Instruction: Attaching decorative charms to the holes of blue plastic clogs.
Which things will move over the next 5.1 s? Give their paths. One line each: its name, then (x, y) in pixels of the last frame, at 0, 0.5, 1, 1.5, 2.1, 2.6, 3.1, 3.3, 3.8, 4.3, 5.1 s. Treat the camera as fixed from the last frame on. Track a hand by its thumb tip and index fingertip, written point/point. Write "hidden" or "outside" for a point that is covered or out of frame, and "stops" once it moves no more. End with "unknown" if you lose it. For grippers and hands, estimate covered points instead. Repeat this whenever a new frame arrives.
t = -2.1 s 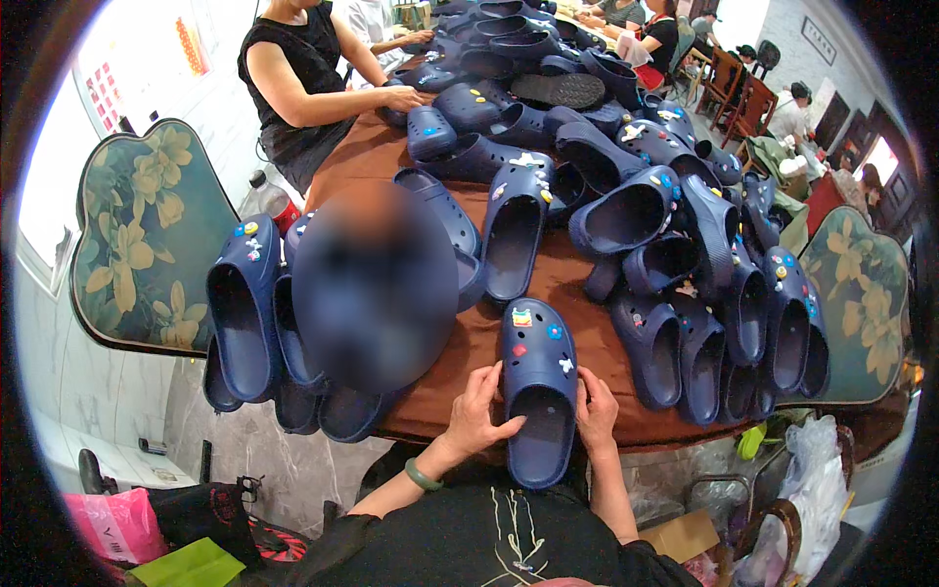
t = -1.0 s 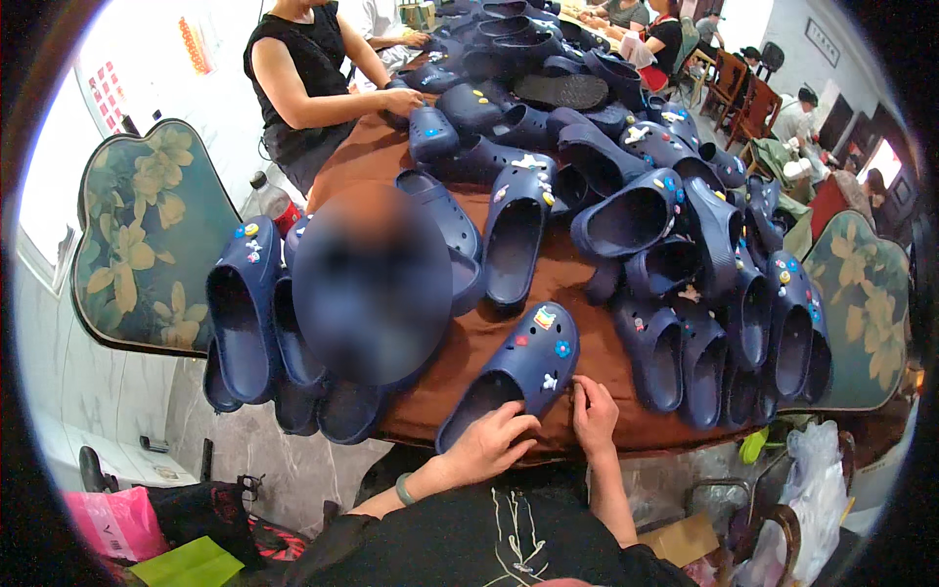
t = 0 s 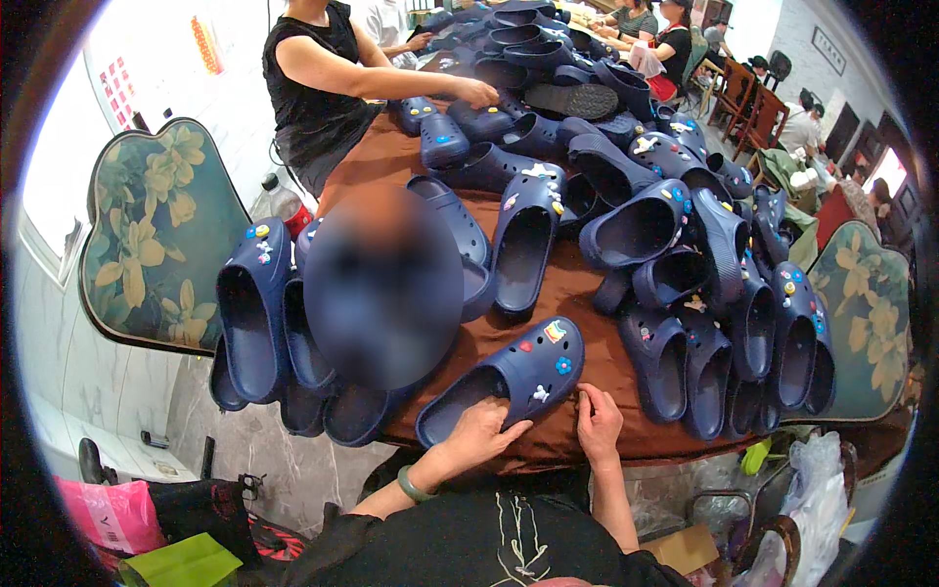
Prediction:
navy blue plastic clog: (505, 383) (506, 381) (505, 381) (504, 382) (504, 382) (505, 382) (506, 382) (503, 393) (504, 380) (487, 408) (489, 403)
rainbow charm: (553, 332) (553, 332) (553, 332) (553, 332) (553, 332) (553, 332) (553, 332) (553, 332) (553, 332) (549, 376) (558, 370)
left hand: (531, 426)/(500, 424) (530, 424)/(503, 420) (530, 426)/(511, 414) (530, 426)/(512, 415) (529, 426)/(516, 410) (529, 427)/(510, 415) (529, 426)/(513, 416) (526, 439)/(509, 425) (517, 383)/(521, 369) (520, 403)/(529, 392) (524, 408)/(534, 387)
right hand: (584, 394)/(583, 386) (585, 393)/(583, 385) (586, 393)/(585, 384) (588, 392)/(586, 387) (586, 393)/(584, 386) (586, 393)/(584, 387) (587, 395)/(586, 387) (585, 403)/(584, 396) (593, 372)/(599, 356) (551, 380)/(546, 361) (557, 363)/(564, 364)

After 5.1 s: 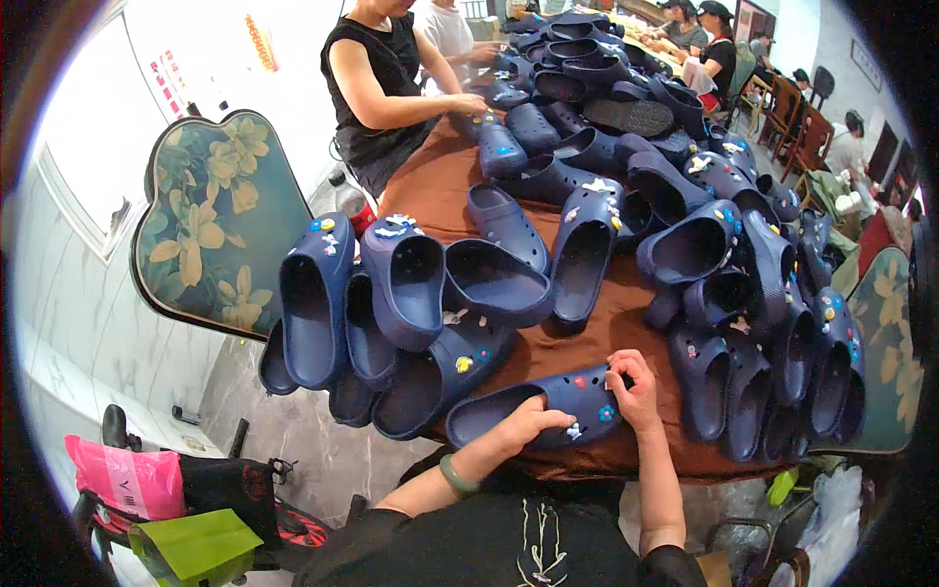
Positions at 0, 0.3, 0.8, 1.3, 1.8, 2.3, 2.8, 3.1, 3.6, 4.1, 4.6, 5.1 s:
navy blue plastic clog: (537, 408) (539, 413) (549, 399) (542, 411) (539, 411) (543, 391) (536, 387) (539, 381) (542, 375) (547, 378) (528, 387) (533, 388)
rainbow charm: (609, 379) (606, 382) (638, 365) (646, 365) stops
small red charm: (578, 382) (578, 382) (578, 382) (580, 373) (582, 365) hidden hidden hidden hidden hidden hidden (636, 364)
blue flower charm: (606, 414) (606, 414) (606, 414) (606, 414) (606, 414) (606, 414) (590, 379) (586, 381) hidden hidden hidden (629, 374)
left hand: (571, 415)/(582, 395) (565, 425)/(583, 398) (569, 412)/(582, 383) (564, 419)/(578, 388) (570, 417)/(581, 397) (547, 383)/(559, 378) (534, 375)/(550, 374) (524, 355)/(541, 358) (542, 380)/(536, 367) (550, 395)/(546, 377) (546, 400)/(533, 406) (572, 402)/(571, 376)
right hand: (606, 374)/(613, 376) (605, 382)/(604, 374) (649, 359)/(641, 354) (576, 386)/(567, 367) (581, 360)/(580, 361) (595, 395)/(607, 372) (578, 379)/(590, 370) (566, 381)/(586, 376) (598, 352)/(602, 353) (635, 387)/(658, 375) (765, 502)/(766, 493) (793, 510)/(790, 500)

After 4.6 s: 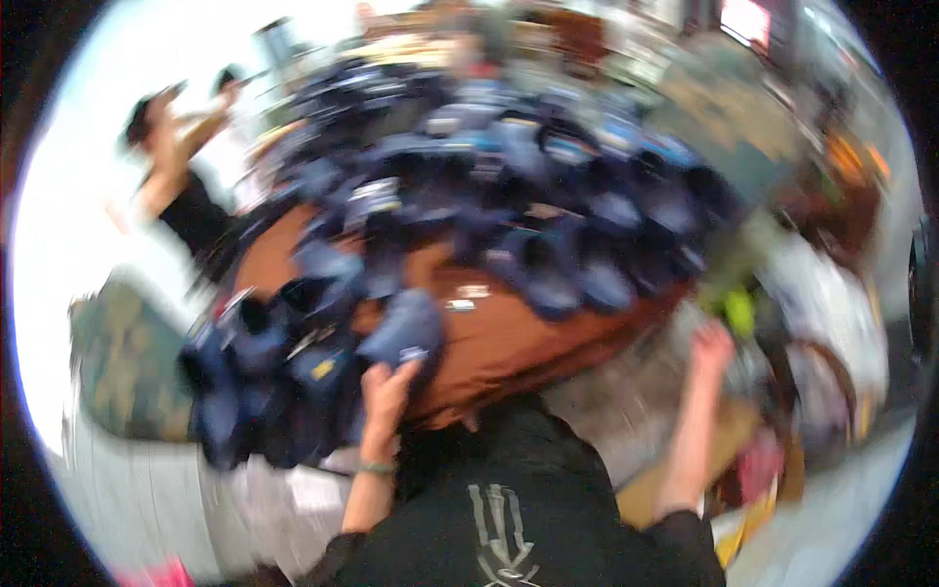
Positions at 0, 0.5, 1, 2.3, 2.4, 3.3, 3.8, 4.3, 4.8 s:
navy blue plastic clog: (393, 360) (402, 360) (402, 361) (401, 359) (401, 360) (403, 359) (405, 363) (412, 376) (414, 371)
rainbow charm: (471, 292) (471, 292) (471, 292) (471, 292) (471, 292) (471, 292) (481, 287) (445, 321) (445, 319)
white figure charm: (414, 355) (414, 355) (414, 355) (426, 350) (426, 351) hidden hidden (495, 304) (495, 304)
left hand: (413, 361)/(410, 373) (435, 351)/(425, 333) (428, 351)/(422, 338) (415, 352)/(425, 353) (415, 353)/(424, 353) (416, 354)/(421, 354) (422, 356)/(429, 350) (437, 365)/(441, 361) (439, 364)/(445, 360)
right hand: (718, 325)/(711, 318) (763, 314)/(750, 309) (625, 296)/(618, 292) (433, 365)/(434, 348) (433, 363)/(435, 347) (494, 290)/(494, 278) (480, 294)/(484, 286) (457, 325)/(448, 310) (454, 333)/(448, 313)

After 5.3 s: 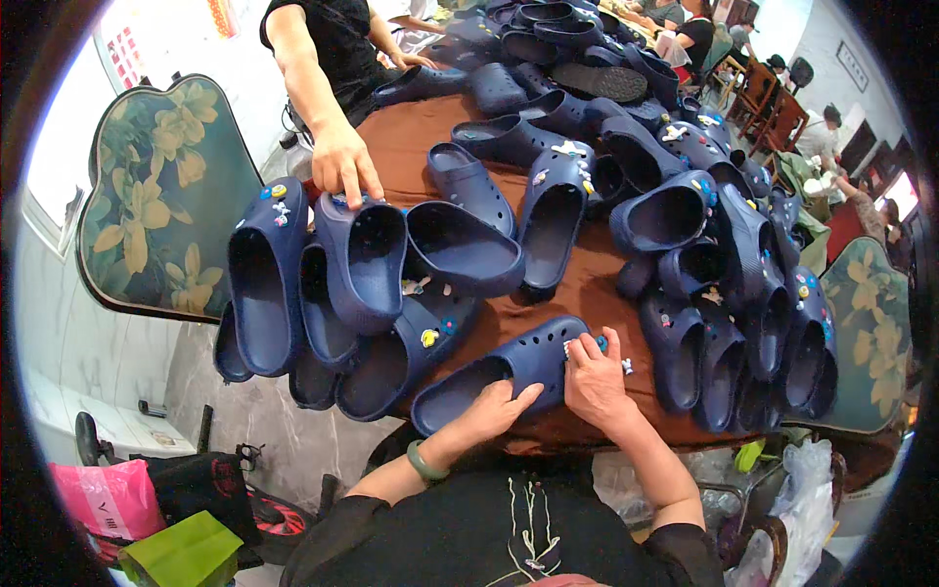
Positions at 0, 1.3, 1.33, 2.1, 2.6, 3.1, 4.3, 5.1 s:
blue flower charm: (602, 342) (602, 342) (602, 342) (602, 342) (597, 336) hidden (541, 338) (515, 316)
left hand: (541, 387)/(536, 383) (532, 377)/(530, 373) (532, 377)/(530, 373) (529, 378)/(525, 369) (528, 378)/(524, 371) (535, 382)/(534, 369) (542, 389)/(540, 373) (537, 378)/(542, 363)
right hand: (572, 365)/(571, 344) (557, 337)/(579, 335) (556, 336)/(579, 334) (608, 348)/(616, 342) (602, 350)/(609, 336) (584, 339)/(586, 326) (547, 344)/(545, 328) (631, 334)/(631, 322)

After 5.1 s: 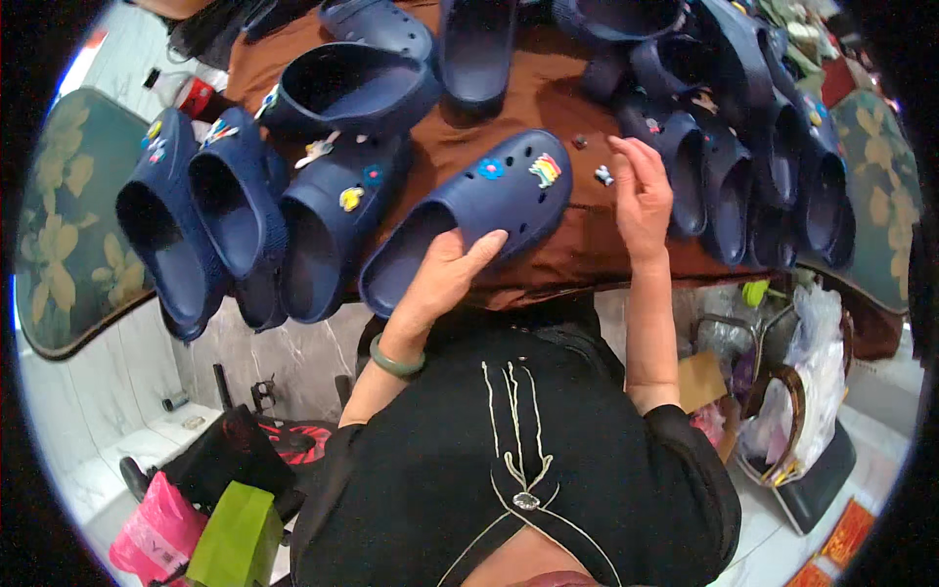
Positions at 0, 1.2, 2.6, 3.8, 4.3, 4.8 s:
navy blue plastic clog: (465, 220) (458, 214) (451, 213) (451, 222) (439, 207) (439, 213)
small red charm: (580, 142) (580, 142) (504, 203) (505, 210) (501, 198) (499, 207)
white figure charm: (603, 176) (486, 223) stops
left hand: (502, 232)/(507, 210) (491, 220)/(482, 224) (489, 230)/(474, 221) (489, 229)/(483, 215) (487, 216)/(478, 202) (489, 220)/(495, 206)
right hand: (616, 160)/(613, 145) (497, 262)/(497, 236) (512, 229)/(505, 204) (510, 214)/(512, 203) (506, 206)/(508, 191) (510, 226)/(508, 198)

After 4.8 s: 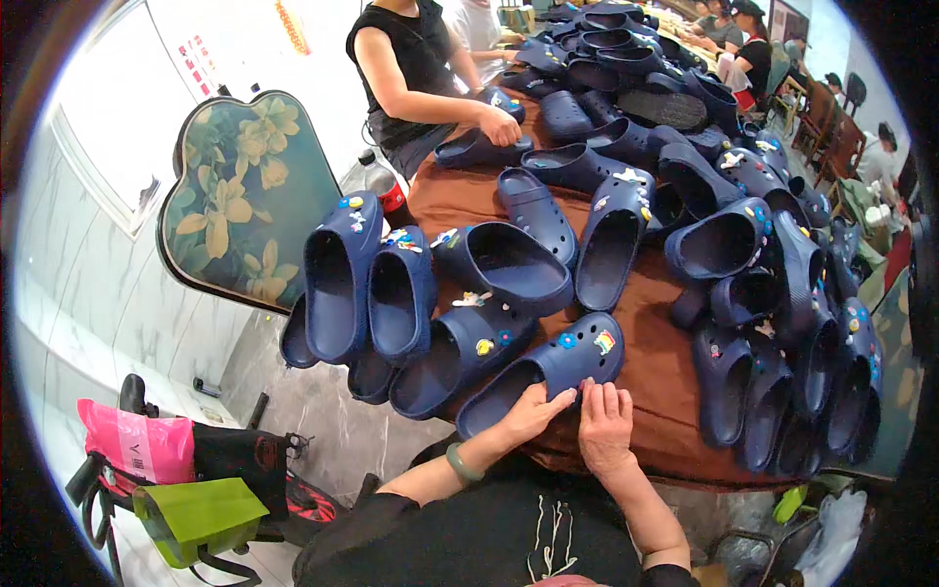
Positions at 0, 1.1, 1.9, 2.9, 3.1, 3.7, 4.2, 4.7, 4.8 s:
navy blue plastic clog: (541, 374) (541, 376) (538, 381) (670, 355) (730, 324) (768, 226) stops
left hand: (575, 392)/(582, 384) (562, 396)/(548, 404) (575, 405)/(566, 395) (627, 418)/(632, 408) (604, 424)/(609, 420) (602, 404)/(601, 395) (602, 404)/(601, 400) stops
right hand: (587, 402)/(594, 380) (568, 405)/(573, 393) (607, 403)/(605, 383) (579, 446)/(647, 392) (677, 411)/(727, 363) (729, 316)/(740, 300) (634, 350)/(643, 362) (547, 416)/(537, 407) (453, 500)/(434, 486)

